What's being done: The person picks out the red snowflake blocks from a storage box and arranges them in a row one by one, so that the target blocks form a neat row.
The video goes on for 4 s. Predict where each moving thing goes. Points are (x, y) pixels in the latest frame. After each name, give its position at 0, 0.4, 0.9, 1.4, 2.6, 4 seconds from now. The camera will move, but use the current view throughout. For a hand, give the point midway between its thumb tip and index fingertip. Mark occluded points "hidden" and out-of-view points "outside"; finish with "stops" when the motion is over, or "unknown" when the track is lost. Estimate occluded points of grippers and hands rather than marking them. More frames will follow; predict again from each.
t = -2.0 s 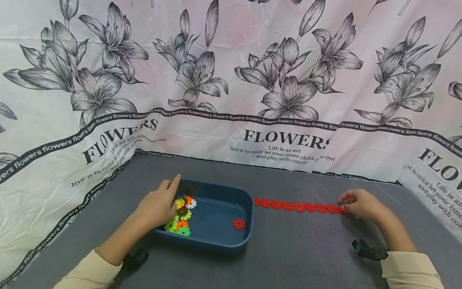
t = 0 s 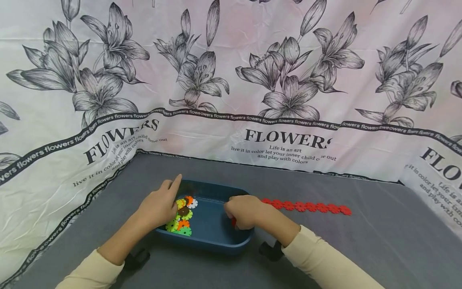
red snowflake block: (234, 222) (230, 213) (230, 209) (241, 201) (302, 197) hidden
right hand: (239, 222) (229, 217) (232, 207) (245, 199) (306, 195) unknown

